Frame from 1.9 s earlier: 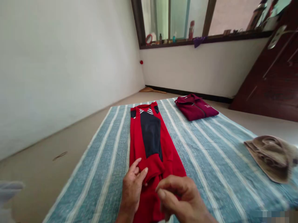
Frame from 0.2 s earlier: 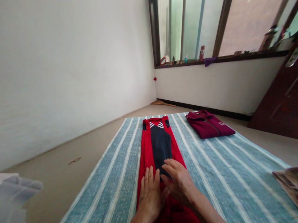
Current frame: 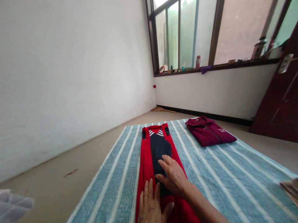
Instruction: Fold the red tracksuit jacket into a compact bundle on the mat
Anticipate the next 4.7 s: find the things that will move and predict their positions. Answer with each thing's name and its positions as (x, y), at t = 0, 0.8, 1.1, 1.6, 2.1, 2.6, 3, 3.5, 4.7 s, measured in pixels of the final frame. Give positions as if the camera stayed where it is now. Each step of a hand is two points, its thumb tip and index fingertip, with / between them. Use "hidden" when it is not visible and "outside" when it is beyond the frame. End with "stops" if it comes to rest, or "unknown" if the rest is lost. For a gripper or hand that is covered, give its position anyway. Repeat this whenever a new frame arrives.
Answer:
red and navy tracksuit jacket: (161, 169) (158, 155) (158, 154) (159, 152) (158, 153) (158, 151) (158, 151) (157, 150) (158, 148)
left hand: (169, 204)/(158, 185) (154, 161)/(151, 156) (154, 133)/(149, 131) (155, 132)/(149, 131) (156, 130)/(152, 130) (169, 131)/(166, 128) (171, 131)/(169, 128) (170, 130)/(168, 128) (164, 123)/(163, 123)
right hand: (158, 176)/(157, 162) (156, 159)/(160, 149) stops

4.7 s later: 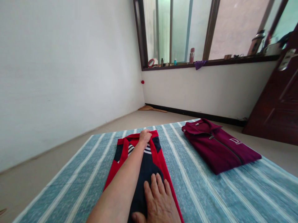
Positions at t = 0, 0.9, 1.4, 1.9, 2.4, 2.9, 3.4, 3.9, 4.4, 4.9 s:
red and navy tracksuit jacket: (141, 181) (141, 181) (141, 181) (142, 181) (142, 183) (142, 184) (143, 184) (141, 184) (142, 185) (141, 206)
left hand: (153, 131)/(151, 131) (157, 127)/(156, 127) (158, 129)/(156, 127) (158, 131)/(156, 129) (165, 142)/(162, 137) (165, 142)/(162, 138) (165, 142)/(162, 138) (165, 143)/(161, 136) (165, 142)/(160, 137) outside

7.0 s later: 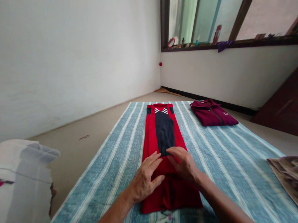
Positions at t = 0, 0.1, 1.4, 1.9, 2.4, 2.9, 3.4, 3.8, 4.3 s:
left hand: (161, 176)/(164, 160) (160, 181)/(163, 165) (161, 213)/(164, 174) (161, 211)/(164, 174) (161, 210)/(164, 174) (160, 209)/(164, 174) (160, 207)/(164, 173) stops
right hand: (169, 155)/(164, 152) (171, 180)/(164, 180) (164, 215)/(164, 204) (165, 208)/(164, 202) (166, 203)/(161, 191) (168, 203)/(162, 190) stops

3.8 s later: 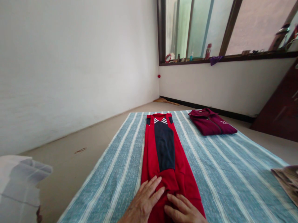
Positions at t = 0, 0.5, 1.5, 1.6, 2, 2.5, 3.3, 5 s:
left hand: outside/(167, 189) outside/(166, 189) outside/(166, 189) outside/(166, 188) outside/(166, 188) (162, 219)/(165, 187) (162, 214)/(164, 186) (154, 176)/(149, 164)

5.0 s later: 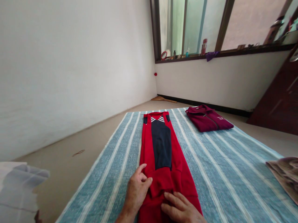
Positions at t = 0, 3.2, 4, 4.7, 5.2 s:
left hand: (150, 176)/(146, 164) (167, 172)/(167, 161) outside/(165, 212) outside/(165, 207) (153, 212)/(166, 201)

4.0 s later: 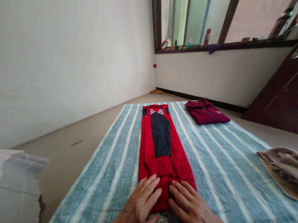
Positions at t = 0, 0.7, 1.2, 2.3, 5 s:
left hand: (154, 216)/(163, 193) (154, 208)/(164, 189) (153, 193)/(165, 184) (154, 182)/(162, 183) unknown
right hand: (176, 211)/(169, 202) (179, 195)/(170, 194) (181, 188)/(169, 178) (173, 187)/(162, 174) (165, 183)/(168, 183)

